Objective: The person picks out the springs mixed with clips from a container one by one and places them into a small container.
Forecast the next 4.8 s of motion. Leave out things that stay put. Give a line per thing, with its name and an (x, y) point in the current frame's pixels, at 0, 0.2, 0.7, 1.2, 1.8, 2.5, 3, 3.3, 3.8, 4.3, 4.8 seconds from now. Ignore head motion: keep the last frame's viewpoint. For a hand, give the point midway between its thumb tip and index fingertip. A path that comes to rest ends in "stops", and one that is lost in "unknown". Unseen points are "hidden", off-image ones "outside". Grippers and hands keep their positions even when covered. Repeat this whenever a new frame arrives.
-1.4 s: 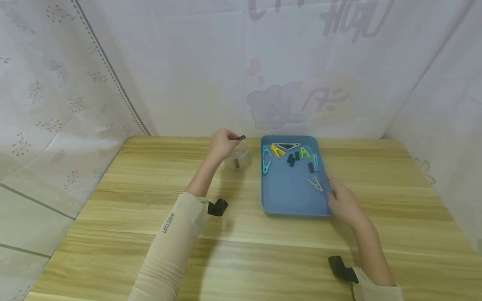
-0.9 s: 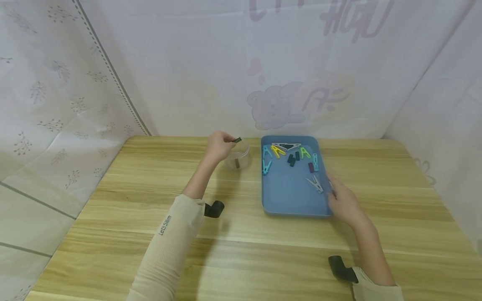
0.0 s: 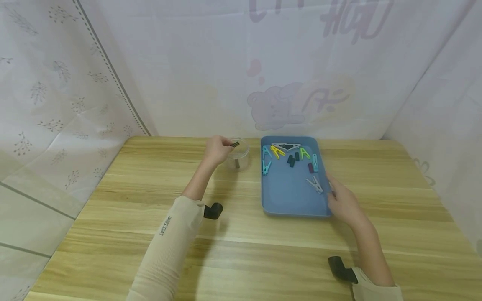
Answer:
small dark spring: (235, 145) (236, 145) (237, 150) (246, 159) stops
left hand: (242, 147) (243, 148) (243, 148) (242, 146) (243, 143) (251, 140) (260, 139) (267, 140) (276, 142) (285, 145) (290, 147)

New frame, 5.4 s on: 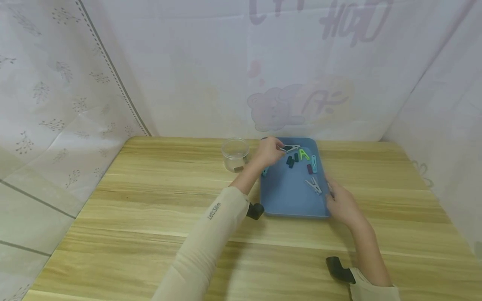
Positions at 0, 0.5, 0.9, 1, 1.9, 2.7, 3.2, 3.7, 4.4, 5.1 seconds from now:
left hand: (294, 149) (294, 149) (297, 151) (298, 152) (298, 157) (298, 159) (299, 157) (302, 156) (301, 155) (298, 154)

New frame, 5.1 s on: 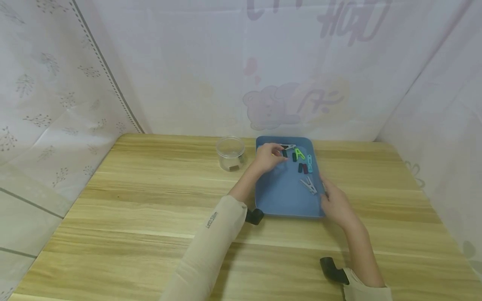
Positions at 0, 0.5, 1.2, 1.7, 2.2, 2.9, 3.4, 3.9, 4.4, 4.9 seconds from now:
small dark spring: (285, 154) (281, 152) (277, 152) (274, 152) (272, 152) (268, 150) (268, 149) (265, 148) (262, 146) (255, 143)
left hand: (294, 154) (292, 153) (287, 152) (284, 152) (282, 152) (278, 151) (278, 150) (276, 148) (272, 146) (265, 143)

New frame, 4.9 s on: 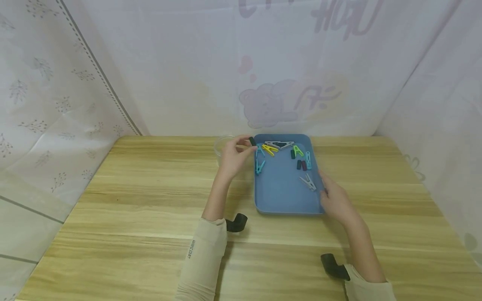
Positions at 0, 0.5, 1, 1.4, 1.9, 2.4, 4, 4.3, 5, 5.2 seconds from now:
small dark spring: (252, 141) (247, 140) (243, 138) (238, 137) (232, 136) (226, 135) (225, 140) (226, 142) stops
left hand: (262, 141) (257, 140) (253, 138) (249, 138) (242, 136) (237, 136) (234, 141) stops

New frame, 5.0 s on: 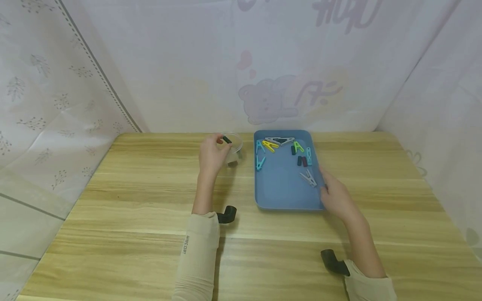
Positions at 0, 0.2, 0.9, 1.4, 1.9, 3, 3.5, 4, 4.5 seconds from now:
left hand: (236, 141) (236, 141) (235, 138) (238, 137) (243, 136) (260, 141) (265, 142) (269, 144) (273, 146)

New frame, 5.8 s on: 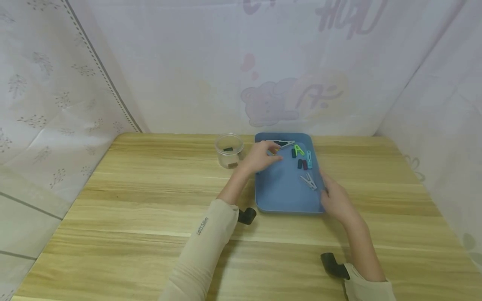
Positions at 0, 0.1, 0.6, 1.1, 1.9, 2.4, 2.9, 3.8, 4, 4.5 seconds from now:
left hand: (291, 152) (292, 153) (297, 155) (303, 156) (308, 159) (309, 161) (310, 163) (310, 162) stops

